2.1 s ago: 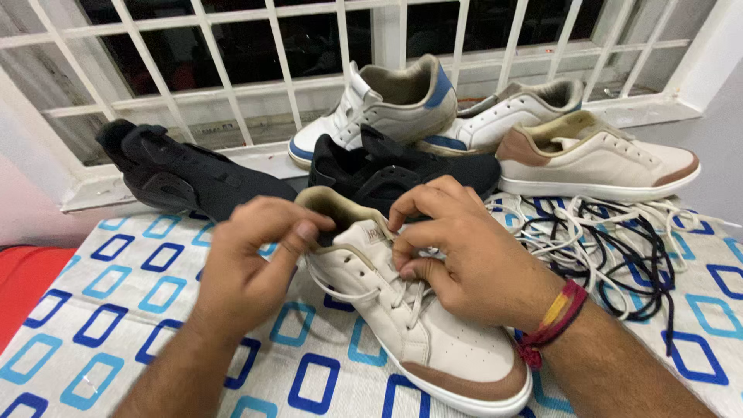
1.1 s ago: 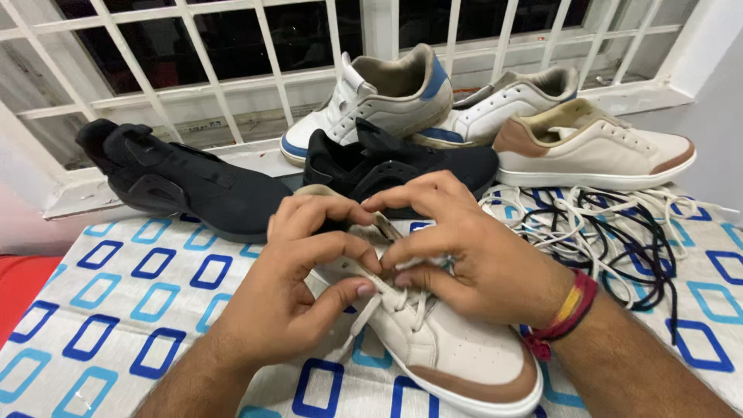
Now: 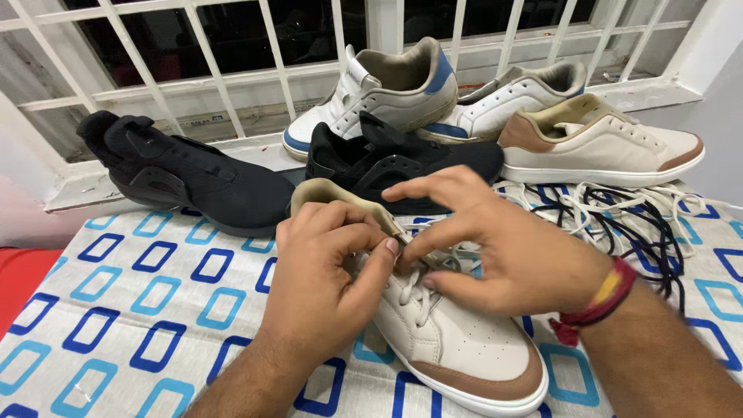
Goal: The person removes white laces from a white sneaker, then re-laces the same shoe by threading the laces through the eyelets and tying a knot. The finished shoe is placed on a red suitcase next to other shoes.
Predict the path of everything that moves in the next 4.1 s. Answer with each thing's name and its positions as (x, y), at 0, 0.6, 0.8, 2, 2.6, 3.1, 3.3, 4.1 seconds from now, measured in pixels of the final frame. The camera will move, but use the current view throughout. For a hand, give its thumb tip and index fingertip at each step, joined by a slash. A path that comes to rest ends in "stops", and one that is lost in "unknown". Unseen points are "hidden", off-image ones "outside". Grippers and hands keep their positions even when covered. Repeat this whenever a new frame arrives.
off-white sneaker with brown trim: (414, 302) (415, 299) (413, 301) (366, 291) (367, 291) (368, 288) stops
white shoelace: (418, 281) (409, 287) (410, 278) (401, 260) (371, 275) (422, 268) (414, 265) (418, 276)
left hand: (390, 253)/(387, 253) (393, 273)/(397, 260) (388, 261)/(394, 255) (370, 256)/(362, 242) (349, 226)/(358, 219) (378, 252)/(380, 234) (370, 241)/(374, 231) (376, 243)/(377, 236)
right hand: (433, 287)/(407, 271) (407, 258)/(390, 265) (406, 262)/(404, 242) (393, 243)/(384, 229) (379, 252)/(365, 230) (412, 222)/(413, 215) (402, 224)/(394, 202) (427, 207)/(430, 191)

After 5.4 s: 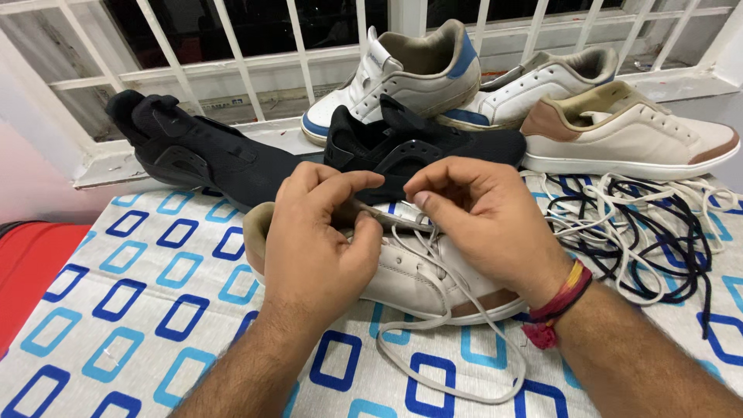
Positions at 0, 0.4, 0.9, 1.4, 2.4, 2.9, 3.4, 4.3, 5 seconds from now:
white shoelace: (443, 304) (443, 306) (442, 315) (454, 293) (437, 306) (440, 303) (439, 299) (459, 287) (460, 287)
left hand: (365, 217)/(377, 187) (365, 217)/(375, 195) (367, 204)/(373, 196) (379, 215)/(389, 208) (390, 229)/(398, 217) (398, 237)/(403, 226) (397, 237)/(406, 201) (400, 233)/(405, 200) (406, 197)/(403, 191)
right hand: (417, 200)/(403, 191) (404, 228)/(392, 184) (403, 260)/(407, 253) (511, 145)/(508, 140) (424, 245)/(433, 241) (418, 232)/(417, 243) (428, 230)/(413, 225) (445, 171)/(443, 169) (420, 218)/(408, 164)

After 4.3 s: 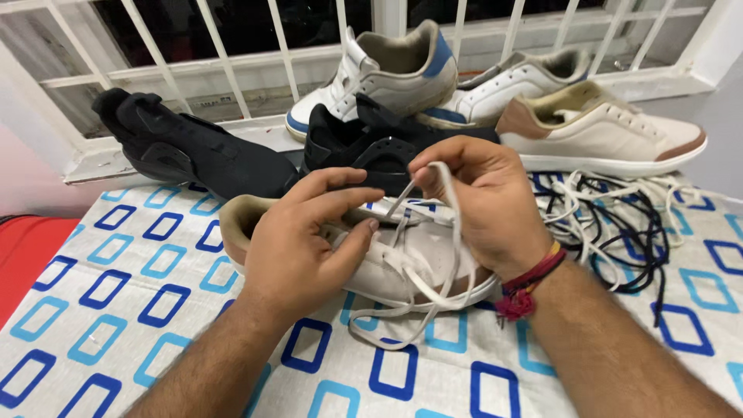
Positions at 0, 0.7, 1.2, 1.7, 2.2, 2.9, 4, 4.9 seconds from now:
white shoelace: (430, 279) (431, 279) (420, 275) (428, 274) (420, 288) (416, 284) (397, 269) (404, 266)
left hand: (374, 227)/(379, 196) (382, 194)/(379, 188) (375, 197)/(379, 191) (389, 221)/(384, 214) (376, 234)/(364, 232) (380, 229)/(382, 221) (315, 179)/(297, 166) (261, 151)/(267, 139)
right hand: (417, 169)/(416, 167) (393, 214)/(383, 162) (384, 221)/(381, 207) (410, 177)/(407, 173) (382, 236)/(383, 220) (395, 215)/(391, 204) (380, 243)/(366, 213) (418, 183)/(411, 141)

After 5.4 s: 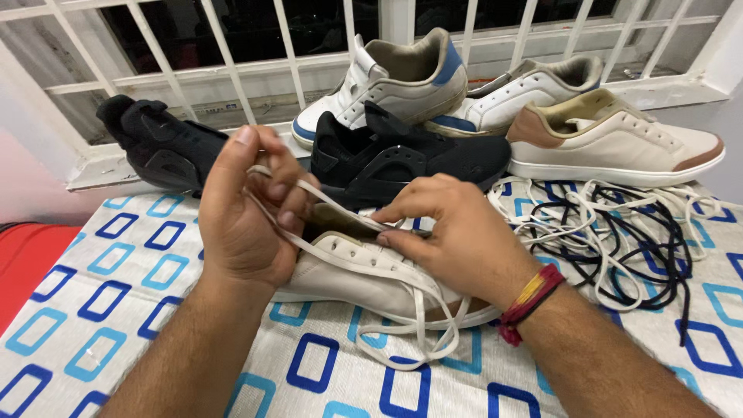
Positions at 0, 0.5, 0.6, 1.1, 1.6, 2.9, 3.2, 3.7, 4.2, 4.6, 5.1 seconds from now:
left hand: (245, 133)/(270, 145) (274, 139)/(299, 138) (266, 138)/(291, 135) (320, 174)/(328, 151) (361, 231)/(375, 210) (376, 226)/(372, 213) (375, 216)/(376, 208) (289, 181)/(258, 124) (364, 211)/(379, 205) (387, 229)/(393, 225) (380, 212)/(372, 220)
right hand: (383, 244)/(382, 230) (373, 250)/(363, 216) (373, 251)/(358, 221) (402, 231)/(391, 233) (406, 197)/(408, 167) (417, 203)/(415, 205) (431, 201)/(426, 197) (410, 259)/(402, 262) (411, 231)/(407, 229) (427, 190)/(431, 194) (399, 219)/(406, 215)

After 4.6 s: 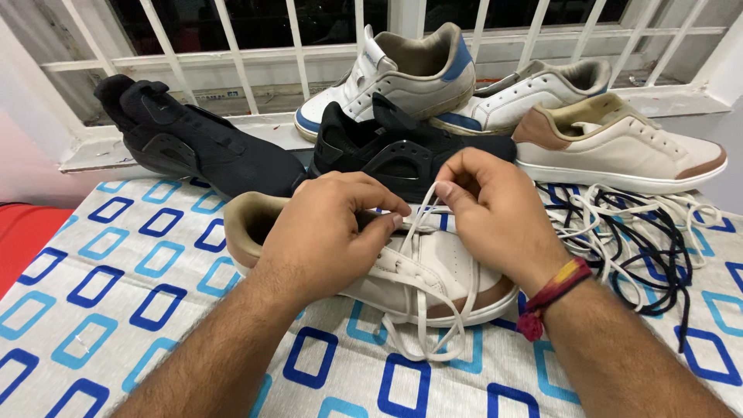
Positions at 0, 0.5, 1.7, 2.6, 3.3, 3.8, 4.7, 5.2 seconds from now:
off-white sneaker with brown trim: (374, 262) (375, 258) (380, 258) (375, 252) (339, 219) stops
white shoelace: (420, 276) (416, 274) (418, 243) (413, 248) (393, 212) (399, 208) (393, 193) (391, 205)
left hand: (396, 224)/(402, 220) (390, 206)/(381, 213) (414, 204)/(397, 210) (401, 206)/(389, 210) (367, 173)/(359, 176) (387, 208)/(378, 197) (335, 166)/(337, 164) (374, 231)/(372, 202)
right hand: (438, 186)/(441, 191) (410, 214)/(416, 211) (425, 191)/(417, 196) (447, 337)/(399, 215) (375, 211)/(371, 200) (406, 169)/(401, 167) (447, 137)/(433, 142) (414, 163)/(405, 158)

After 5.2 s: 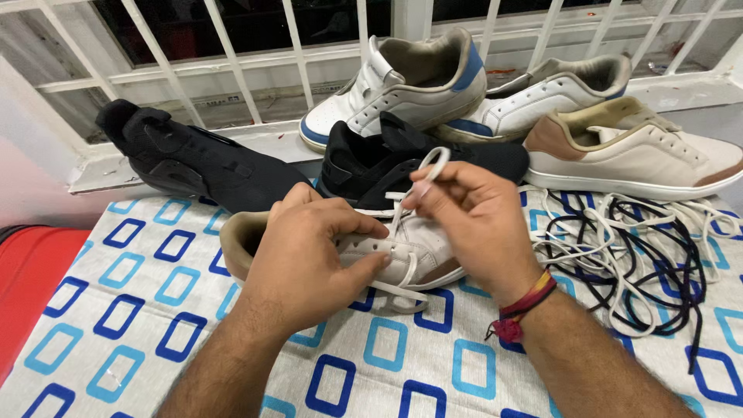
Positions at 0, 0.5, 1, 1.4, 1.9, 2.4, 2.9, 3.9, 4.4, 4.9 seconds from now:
white shoelace: (402, 232) (404, 231) (419, 210) (406, 237) (403, 261) (413, 270) (411, 270) (402, 262) (415, 278) (414, 277)
left hand: (386, 264)/(382, 233) (390, 261)/(379, 238) (392, 238)/(379, 236) (386, 233)/(383, 229) (388, 244)/(382, 242) (382, 262)/(392, 246) (367, 225)/(367, 214) (375, 232)/(379, 220) (401, 274)/(407, 255) (402, 274)/(413, 269)
right hand: (424, 189)/(415, 182) (424, 185)/(414, 181) (478, 163)/(496, 127) (423, 207)/(441, 213) (419, 269)/(435, 255) (422, 275)/(440, 261) (407, 237)/(395, 231) (411, 269)/(441, 253) (423, 284)/(433, 290) (424, 269)/(411, 256)

